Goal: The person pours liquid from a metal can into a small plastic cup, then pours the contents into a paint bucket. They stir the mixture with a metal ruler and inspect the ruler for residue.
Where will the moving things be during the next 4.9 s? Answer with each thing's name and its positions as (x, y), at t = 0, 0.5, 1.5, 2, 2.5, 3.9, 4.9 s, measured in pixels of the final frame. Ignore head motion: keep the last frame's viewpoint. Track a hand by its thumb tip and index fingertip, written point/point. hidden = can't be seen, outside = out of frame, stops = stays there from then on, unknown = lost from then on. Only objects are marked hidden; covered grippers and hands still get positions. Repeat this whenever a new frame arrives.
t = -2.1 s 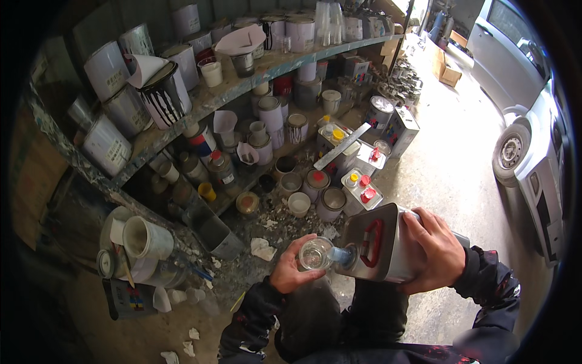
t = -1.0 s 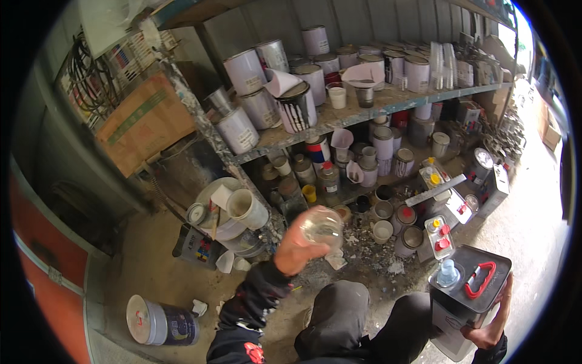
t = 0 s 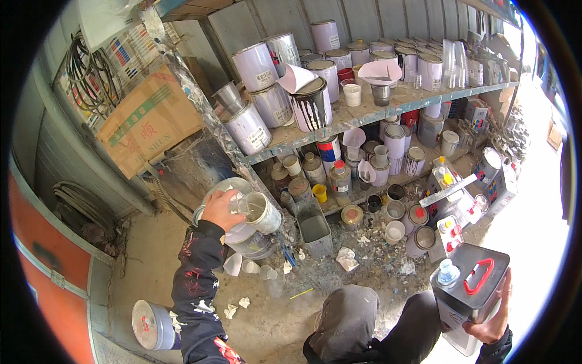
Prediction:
large metal can with red handle and blue spout: (467, 295) (464, 294) (463, 286) (457, 286) (449, 284) (452, 284) (463, 287)
small clear plastic cup: (239, 205) (238, 196) (333, 241) (400, 279) (395, 282) (396, 281) (400, 279)
left hand: (240, 217)/(235, 192) (238, 212)/(247, 189) (335, 259)/(331, 227) (397, 295)/(407, 263) (392, 297)/(404, 268) (392, 298)/(403, 268) (396, 295)/(408, 265)
right hand: (466, 326)/(507, 264) (459, 330)/(503, 265) (456, 333)/(498, 271) (454, 332)/(483, 268) (446, 327)/(467, 263) (446, 328)/(471, 264) (453, 330)/(483, 267)

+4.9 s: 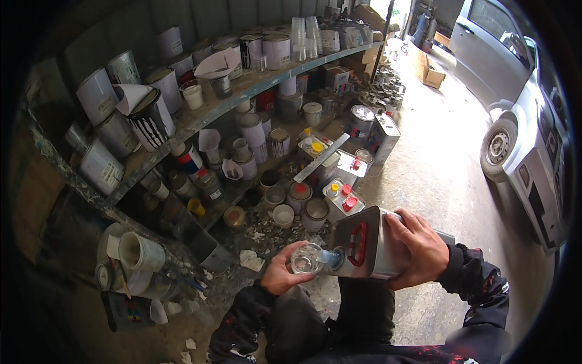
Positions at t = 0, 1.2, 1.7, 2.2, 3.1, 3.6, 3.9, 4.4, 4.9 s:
large metal can with red handle and blue spout: (375, 244) (413, 216) (397, 202) (399, 212) (403, 207) stops
small clear plastic cup: (306, 259) (307, 234) (171, 272) (113, 263) (121, 254) (117, 258) (116, 256) hidden hidden
large yellow cap: (316, 147) (316, 147) (316, 147) (316, 147) (316, 147) (316, 147) (316, 147) (313, 148) (380, 143)
left hand: (312, 277)/(307, 243) (314, 254)/(297, 211) (182, 284)/(152, 255) (123, 273)/(106, 255) (111, 254)/(113, 241) (116, 263)/(106, 241) (118, 259)/(108, 241) (119, 257)/(114, 240) (126, 245)/(120, 236)
right hand: (393, 282)/(388, 214) (420, 224)/(444, 192) (404, 199)/(426, 194) (400, 221)/(423, 220) (400, 189)/(400, 189) (349, 202)/(354, 199) (346, 188)/(349, 186) (312, 156)/(315, 148) (372, 152)/(375, 137)

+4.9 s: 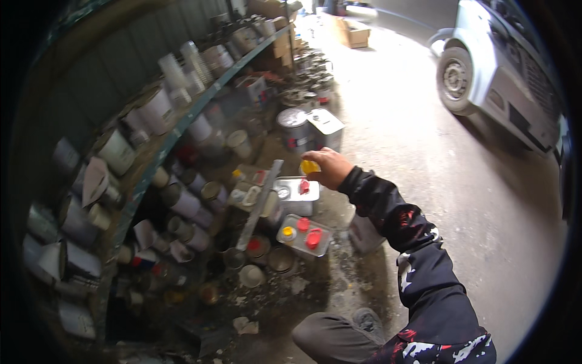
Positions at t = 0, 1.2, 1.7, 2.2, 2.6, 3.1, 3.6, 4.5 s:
large yellow cap: (310, 167) hidden (373, 196) stops
small yellow cap: (287, 232) (287, 232) (287, 232) (287, 232) (287, 232) (282, 230) (281, 228) (268, 207)
red plastic caps: (313, 238) (313, 238) (313, 238) (299, 238) (275, 259) stops
right hand: (307, 178)/(304, 157) (380, 178)/(381, 169) (328, 220)/(330, 207) (294, 238)/(297, 220) (271, 260)/(273, 253) (276, 237)/(286, 227) (280, 237)/(285, 229) (269, 213)/(272, 199)

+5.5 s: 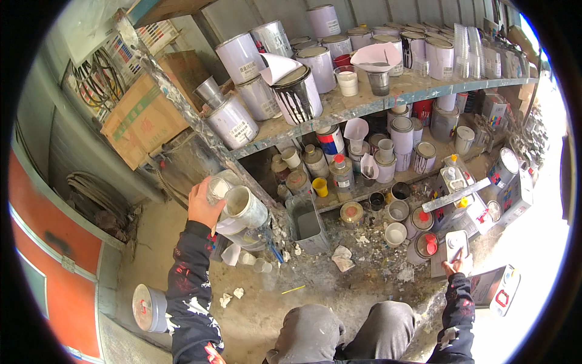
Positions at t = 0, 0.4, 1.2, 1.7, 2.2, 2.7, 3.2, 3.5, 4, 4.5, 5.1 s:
small clear plastic cup: (216, 190) (213, 197) (397, 285) (397, 301) (398, 303) (397, 301) (396, 301) stops
small rectangular metal can: (455, 250) (468, 271) (455, 291) (435, 314) (434, 311) (433, 309) (431, 308) (431, 308) (431, 307) stops
left hand: (221, 202)/(209, 178) (210, 199)/(195, 183) (392, 303)/(401, 267) (390, 320)/(405, 286) (390, 321)/(406, 286) (391, 320)/(405, 284) (391, 318)/(404, 283) (391, 318)/(404, 282) stops
right hand: (445, 268)/(465, 247) (453, 288)/(473, 269) (458, 319)/(462, 274) (447, 342)/(438, 299) (448, 339)/(457, 308) (446, 335)/(455, 299) (443, 321)/(459, 299) (445, 314)/(458, 297) (447, 307)/(460, 291) (447, 302)/(460, 284) (446, 301)/(459, 284)

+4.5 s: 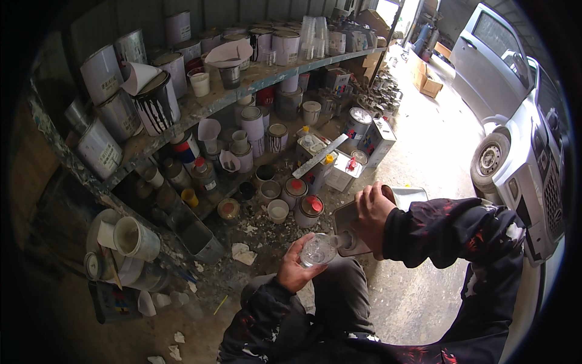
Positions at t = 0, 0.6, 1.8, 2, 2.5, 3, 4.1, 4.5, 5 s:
small clear plastic cup: (318, 250) (317, 249) (317, 249) (317, 248) (312, 242) (285, 236) (116, 248) (119, 242) (115, 238)
small rectangular metal can: (356, 229) (354, 228) (353, 227) (354, 226) (354, 217) (353, 207) (355, 212) (353, 212) (344, 208)
left hand: (326, 265)/(314, 234) (325, 264)/(313, 234) (325, 263)/(312, 233) (323, 262)/(311, 233) (320, 257)/(305, 228) (297, 249)/(275, 220) (120, 260)/(104, 236) (117, 255)/(105, 228) (115, 251)/(116, 222)
right hand: (364, 227)/(365, 210) (363, 227)/(364, 211) (376, 246)/(363, 217) (369, 237)/(363, 215) (377, 239)/(353, 210) (353, 225)/(357, 200) (356, 223)/(360, 218) (342, 215)/(345, 209) (332, 196)/(335, 194)

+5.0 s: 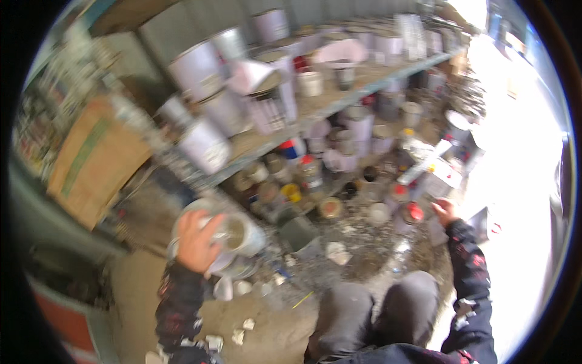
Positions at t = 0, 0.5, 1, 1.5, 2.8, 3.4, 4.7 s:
small clear plastic cup: (213, 229) (175, 238) (213, 303) (268, 316) (226, 310) stops
long metal ruler: (425, 162) (424, 162) (419, 152) (357, 143) (220, 197) (217, 202) (219, 196)
left hand: (214, 244)/(219, 217) (194, 246)/(172, 222) (228, 304)/(200, 298) (277, 309)/(259, 311) (300, 321)/(275, 304) (303, 320)/(276, 303) unknown
right hand: (431, 205)/(433, 203) (413, 176)/(413, 166) (424, 139)/(421, 129) (437, 104)/(424, 93) (218, 203)/(222, 199) (218, 213)/(222, 202) (222, 206)/(222, 196)

